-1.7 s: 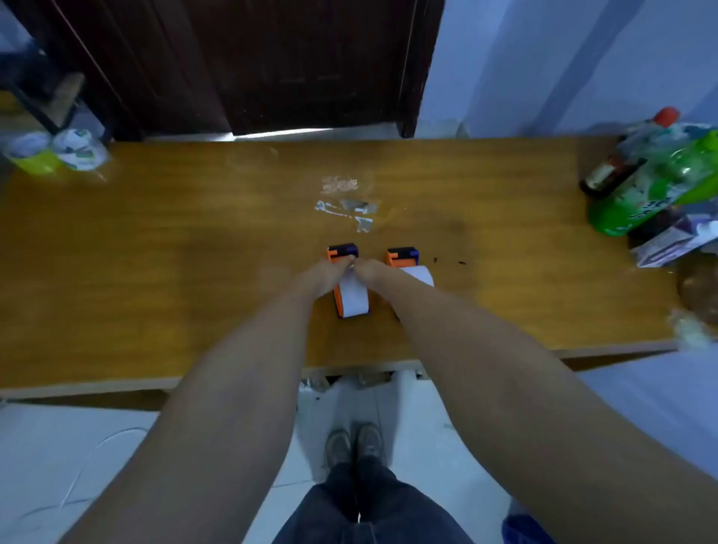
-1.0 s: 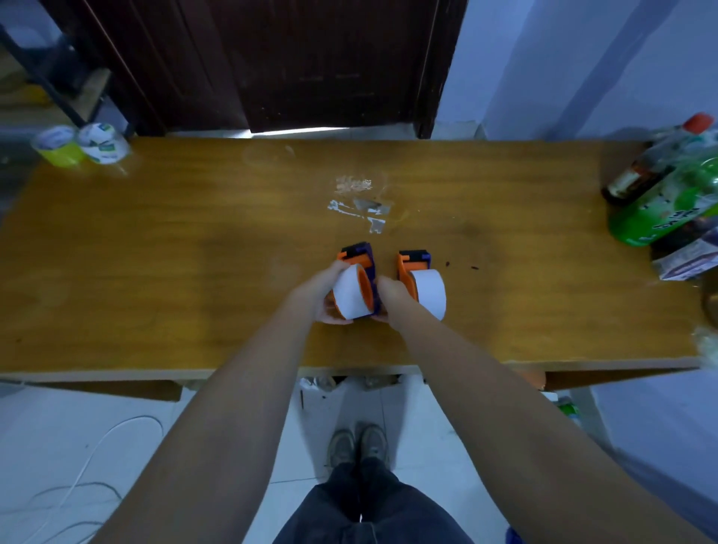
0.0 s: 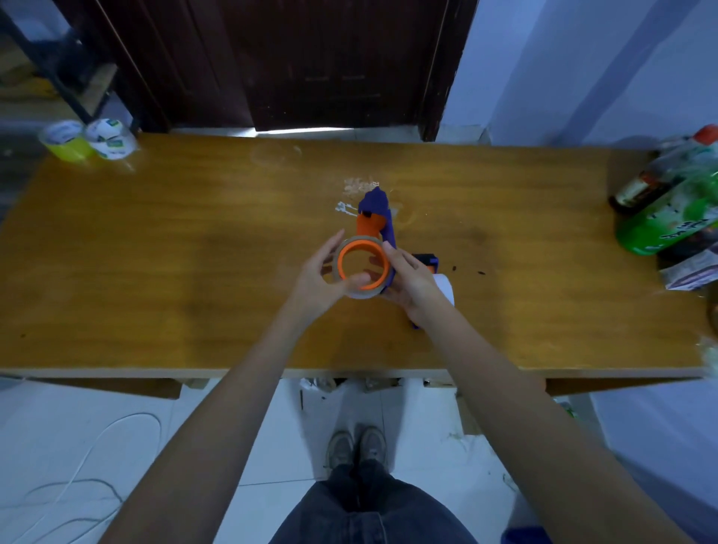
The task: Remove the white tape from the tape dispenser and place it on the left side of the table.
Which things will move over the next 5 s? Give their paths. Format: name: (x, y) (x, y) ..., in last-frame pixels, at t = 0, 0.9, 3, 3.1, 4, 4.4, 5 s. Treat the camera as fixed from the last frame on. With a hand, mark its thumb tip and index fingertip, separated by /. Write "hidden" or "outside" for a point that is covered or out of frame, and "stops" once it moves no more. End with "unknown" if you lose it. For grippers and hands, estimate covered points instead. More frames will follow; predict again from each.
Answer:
orange and blue tape dispenser: (371, 239) (373, 245) hidden (374, 264) (362, 282) stops
white tape roll: (362, 267) (364, 271) hidden (321, 253) (348, 266) (339, 269) (217, 306)
left hand: (367, 275)/(342, 231) (371, 309)/(350, 250) unknown
right hand: (378, 245)/(376, 248) (384, 264)/(384, 254) unknown

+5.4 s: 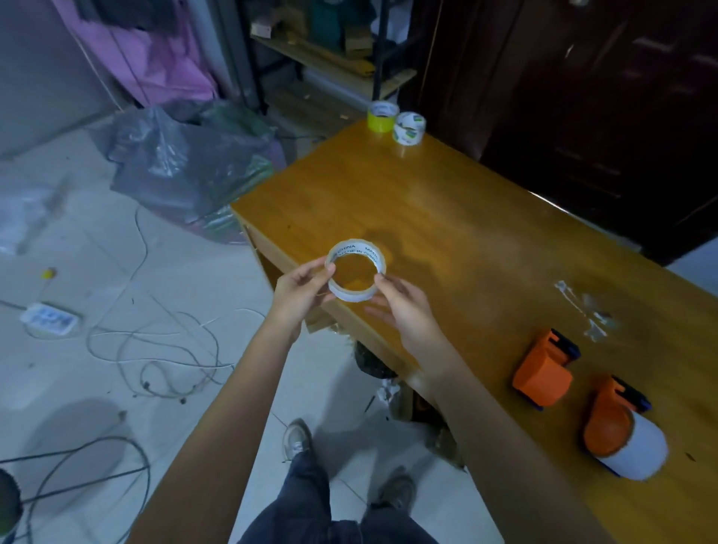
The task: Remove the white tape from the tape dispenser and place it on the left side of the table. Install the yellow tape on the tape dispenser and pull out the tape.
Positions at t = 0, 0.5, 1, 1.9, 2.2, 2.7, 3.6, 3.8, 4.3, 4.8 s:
white tape roll: (356, 270) (290, 220) (290, 169) (354, 151) (359, 155) (356, 150) (382, 126) (380, 116) stops
yellow tape roll: (383, 117) (383, 117) (383, 117) (383, 117) (383, 117) (383, 114) (400, 100) (399, 116) (400, 162) (425, 252)
left hand: (334, 264)/(332, 258) (254, 206)/(260, 209) (261, 151)/(266, 158) (334, 118)/(335, 126) (343, 121)/(344, 132) (334, 156)/(343, 143) (366, 132)/(374, 115) (369, 107)/(372, 100) (381, 143)/(388, 152) (409, 222)/(419, 231)
right hand: (375, 278)/(373, 277) (288, 216)/(294, 219) (290, 156)/(291, 158) (352, 133)/(352, 142) (362, 136)/(360, 147) (376, 125)/(383, 110) (394, 116)/(394, 110) (393, 130)/(390, 122) (382, 163)/(409, 150) (412, 255)/(410, 262)

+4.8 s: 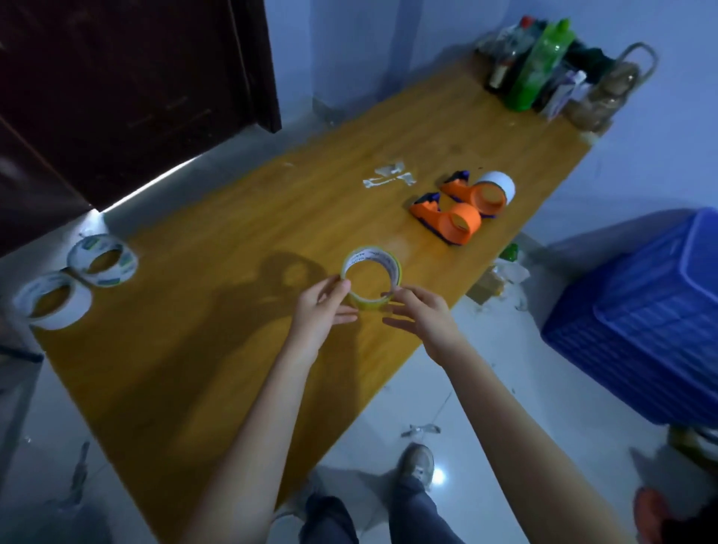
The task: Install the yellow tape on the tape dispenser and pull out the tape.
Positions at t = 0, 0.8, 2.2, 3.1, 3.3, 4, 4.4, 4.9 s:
orange and blue tape dispenser: (445, 219) (445, 219) (435, 220) (425, 228) stops
yellow tape roll: (370, 277) (493, 240) (477, 191) (458, 210) (455, 220) (444, 233) stops
left hand: (347, 283)/(340, 278) (493, 239)/(468, 239) (477, 206)/(450, 216) (450, 222)/(435, 231) (435, 227)/(433, 234) (439, 224)/(434, 231) (434, 219)/(419, 235) (451, 201)/(424, 216)
right hand: (392, 287)/(385, 293) (523, 242)/(515, 251) (512, 183)/(497, 189) (484, 198)/(481, 208) (480, 207)/(471, 217) (465, 229)/(458, 240) (474, 197)/(470, 189) (455, 223)/(450, 222)

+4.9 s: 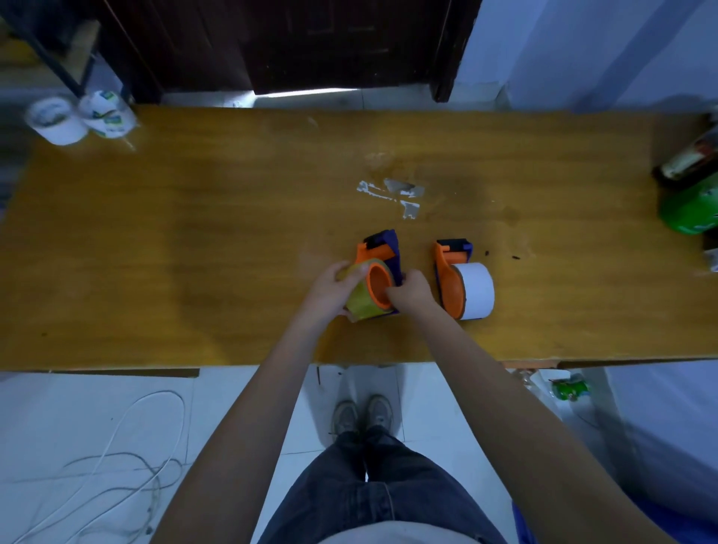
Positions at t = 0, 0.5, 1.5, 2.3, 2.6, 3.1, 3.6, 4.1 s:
orange and blue tape dispenser: (379, 273) (384, 274) (384, 279) (387, 280) (395, 284) (386, 272) (377, 285) (376, 279)
yellow tape roll: (369, 290) (386, 284) (394, 308) (406, 314) (413, 318) (409, 308) (397, 318) (397, 298)
left hand: (367, 260)/(349, 257) (380, 307)/(384, 281) (358, 192)/(357, 204) (377, 175)/(376, 184) (389, 175)/(388, 179) (362, 227)/(373, 230) (367, 238)/(387, 253) (379, 282)/(359, 251)
right hand: (385, 291)/(392, 286) (384, 295)/(380, 289) (390, 311)/(390, 287) (397, 315)/(394, 279) (402, 322)/(400, 286) (391, 311)/(394, 276) (375, 314)/(375, 293) (384, 282)/(373, 282)

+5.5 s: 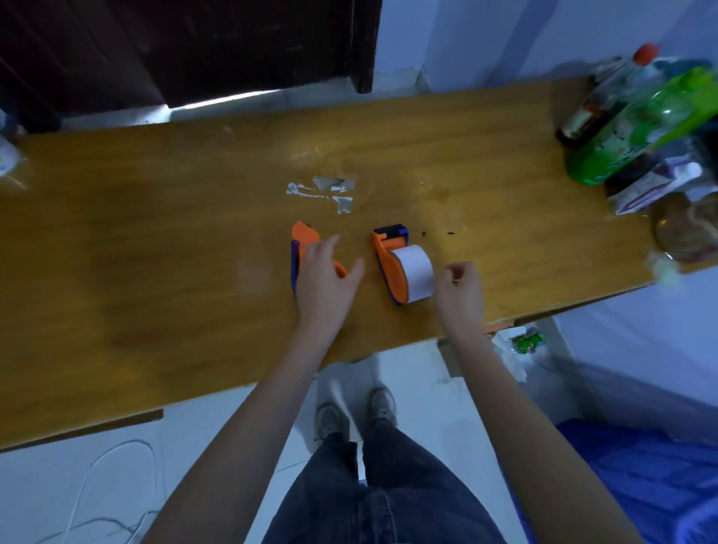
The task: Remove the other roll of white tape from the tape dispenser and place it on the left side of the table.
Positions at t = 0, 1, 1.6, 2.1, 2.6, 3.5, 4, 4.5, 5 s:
orange and blue tape dispenser: (394, 261) (424, 240) (418, 223) (425, 223) (424, 251) (398, 247) (385, 270) (385, 254) (385, 254)
white tape roll with green core: (412, 274) (419, 267) (421, 248) (425, 249) (425, 208) (379, 222) (383, 233) (377, 230) (285, 290)
left hand: (360, 253)/(333, 230) (409, 266)/(417, 249) (446, 279)/(407, 221) (441, 284)/(414, 218) (453, 246)/(395, 184) (408, 239)/(359, 202) (405, 257)/(369, 217) (406, 255)/(353, 209) (264, 303)/(257, 296)
right hand: (447, 270)/(445, 267) (434, 257)/(425, 259) (440, 243)/(422, 236) (452, 249)/(423, 240) (459, 254)/(424, 252) (405, 264)/(407, 267) (404, 274)/(401, 271) (427, 241)/(419, 255) (309, 277)/(298, 264)

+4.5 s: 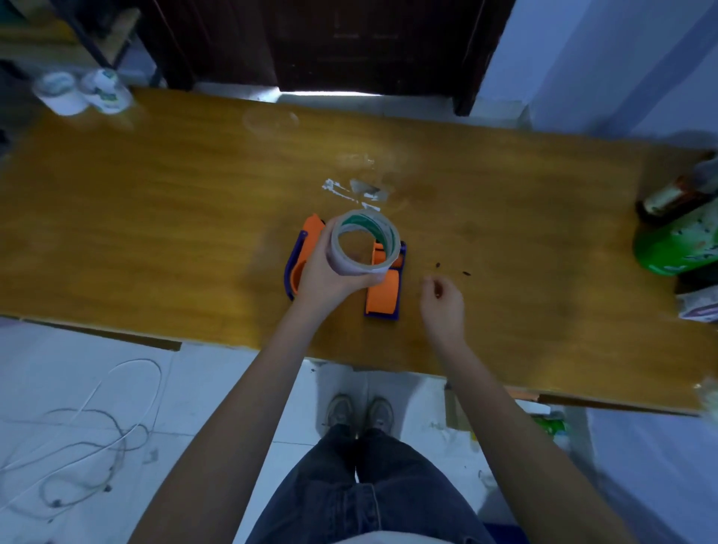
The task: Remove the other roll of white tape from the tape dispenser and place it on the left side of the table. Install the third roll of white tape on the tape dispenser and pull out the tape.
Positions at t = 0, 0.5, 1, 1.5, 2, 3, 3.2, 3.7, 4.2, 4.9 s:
white tape roll with green core: (365, 243) (259, 268) (70, 290) (5, 242) (7, 159) (49, 112) (80, 126) (114, 116) (102, 93) (125, 103)
white tape roll with green logos: (107, 91) (107, 91) (107, 91) (107, 91) (107, 91) (107, 91) (107, 89) (142, 70) (118, 97) (140, 200)
left hand: (387, 276)/(352, 217) (235, 273)/(237, 266) (23, 292)/(54, 292) outside outside (44, 124)/(49, 107) (64, 156)/(80, 141) (90, 137)/(93, 111) (57, 87)/(73, 83) (107, 188)/(134, 183)
right hand: (428, 273)/(418, 285) (283, 264)/(284, 251) (92, 282)/(115, 271) (22, 233)/(52, 230) (25, 153)/(49, 158) (97, 97)/(109, 83) (107, 99)/(109, 77) (127, 81)/(147, 75) (103, 119)/(118, 113) (119, 211)/(140, 219)

